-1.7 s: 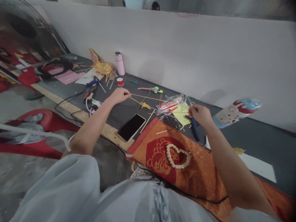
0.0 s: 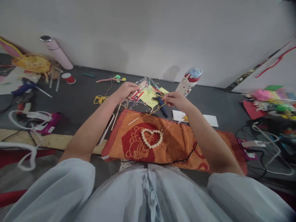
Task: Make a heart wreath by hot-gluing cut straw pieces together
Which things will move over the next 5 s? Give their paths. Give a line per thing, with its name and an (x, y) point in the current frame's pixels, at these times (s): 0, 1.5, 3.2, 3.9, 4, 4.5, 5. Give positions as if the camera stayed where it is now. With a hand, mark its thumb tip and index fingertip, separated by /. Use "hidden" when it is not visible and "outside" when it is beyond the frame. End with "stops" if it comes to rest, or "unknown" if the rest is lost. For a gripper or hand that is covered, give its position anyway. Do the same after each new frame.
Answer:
yellow string: (101, 100) (95, 105) (93, 104) (99, 100) (100, 100) (101, 99) (102, 98)
left hand: (139, 88)/(139, 93) (86, 105)/(89, 109) (31, 78)/(26, 77) (149, 111)/(149, 115) (150, 109)/(151, 113) (152, 107)/(152, 111) (148, 105)/(149, 109)
right hand: (161, 98)/(163, 101) (148, 104)/(152, 106) (136, 109)/(140, 112) (157, 110)/(156, 112) (162, 111)/(161, 111) (160, 108)/(164, 106) (163, 111)/(167, 108)

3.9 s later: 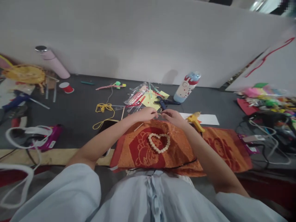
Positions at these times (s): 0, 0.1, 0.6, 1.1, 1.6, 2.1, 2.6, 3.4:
yellow string: (105, 109) (104, 108) (108, 107) (109, 107) (113, 107) (155, 91) (162, 90) (103, 112)
blue-handled cutting pliers: (163, 104) (163, 104) (165, 104) (165, 105) (171, 104) (170, 116) (148, 118) (149, 120)
left hand: (156, 116)/(156, 120) (156, 113)/(157, 117) (158, 111)/(158, 115) (155, 110)/(155, 114) (154, 100)/(154, 104) (160, 90)/(158, 91) (157, 88)/(159, 87) (132, 94)/(132, 98)
right hand: (162, 114)/(161, 115) (166, 114)/(165, 114) (163, 111)/(167, 109) (166, 114)/(169, 110) (174, 108)/(178, 111) (176, 128)/(175, 127) (155, 130)/(155, 129) (159, 134)/(157, 135)

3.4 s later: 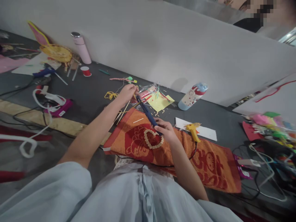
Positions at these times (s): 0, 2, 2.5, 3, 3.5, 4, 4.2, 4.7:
blue-handled cutting pliers: (148, 112) (157, 116) (157, 118) (159, 118) (158, 119) (157, 121) (159, 122) (160, 119)
left hand: (139, 87)/(139, 91) (152, 98)/(151, 107) unknown
right hand: (154, 127)/(152, 129) (163, 128)/(158, 130) (165, 131)/(159, 133) (166, 129)/(161, 132) (164, 130)/(159, 133) (163, 133)/(157, 135) (167, 136)/(160, 137) (169, 137)/(164, 135)

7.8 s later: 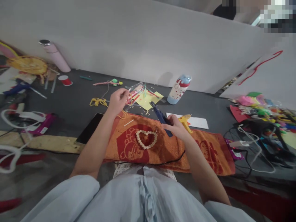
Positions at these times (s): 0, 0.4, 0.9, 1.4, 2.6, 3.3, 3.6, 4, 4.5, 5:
yellow string: (99, 102) (97, 103) (95, 105) (92, 106) (95, 103) (100, 102) stops
blue-handled cutting pliers: (161, 117) (154, 104) (152, 108) (154, 106) stops
heart wreath of straw pieces: (147, 139) (147, 139) (147, 139) (147, 139) (147, 139) (147, 139) (147, 139) (147, 139) (146, 134) (146, 131)
left hand: (129, 91)/(129, 96) (125, 111)/(125, 117) (130, 127)/(130, 130) (120, 132)/(123, 131) (122, 97)/(122, 99) (140, 145)/(141, 129) (143, 149)/(143, 128) (145, 150)/(143, 128) (144, 144)/(141, 123) (144, 141)/(141, 121)
right hand: (161, 124)/(167, 120) (152, 112)/(158, 106) (143, 115)/(146, 108) (122, 142)/(128, 143) (166, 139)/(167, 144) (153, 148)/(157, 131) (152, 147)/(154, 130) (151, 146)/(153, 130) (151, 140)/(152, 125) (151, 137)/(152, 124)

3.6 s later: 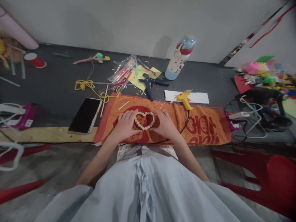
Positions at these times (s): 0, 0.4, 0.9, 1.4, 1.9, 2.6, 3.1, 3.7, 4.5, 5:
heart wreath of straw pieces: (145, 120) (145, 121) (143, 116) (143, 113) stops
clear plastic bag of straws: (123, 71) (123, 71) (123, 71) (123, 71) (123, 71) (123, 71) (123, 71) (123, 71) (118, 72) (113, 72)
left hand: (141, 130)/(139, 110) (143, 131)/(138, 110) (142, 126)/(136, 105) (141, 123)/(136, 102) (139, 123)/(136, 103) (140, 122)/(135, 104) (139, 117)/(134, 102) (127, 86)/(129, 87) (142, 67)/(144, 64) (137, 59)/(135, 64)
right hand: (151, 128)/(151, 111) (149, 127)/(150, 111) (149, 122)/(149, 106) (148, 118)/(148, 104) (143, 113)/(139, 113) (147, 108)/(147, 111) (173, 101)/(172, 105) (168, 103)/(165, 100) (160, 100)/(158, 103) (159, 101)/(157, 103)

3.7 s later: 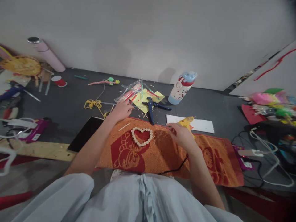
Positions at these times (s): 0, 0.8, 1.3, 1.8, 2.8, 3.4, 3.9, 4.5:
clear plastic bag of straws: (130, 93) (126, 93) (122, 92) (128, 90) stops
small cut straw piece: hidden hidden hidden hidden hidden (151, 80) (140, 105) hidden
left hand: (132, 108)/(134, 109) (148, 92)/(150, 89) (144, 84)/(142, 87) (147, 80)/(149, 77) (147, 81)/(150, 81) (148, 82)/(152, 82) (143, 104)/(145, 107) (131, 133)/(134, 133)
right hand: (170, 130)/(167, 127) (161, 127)/(159, 129) (161, 127)/(159, 129) (162, 127)/(160, 128) (162, 126)/(159, 129) (163, 125)/(161, 128) (162, 126)/(160, 128) (161, 136)/(159, 137)

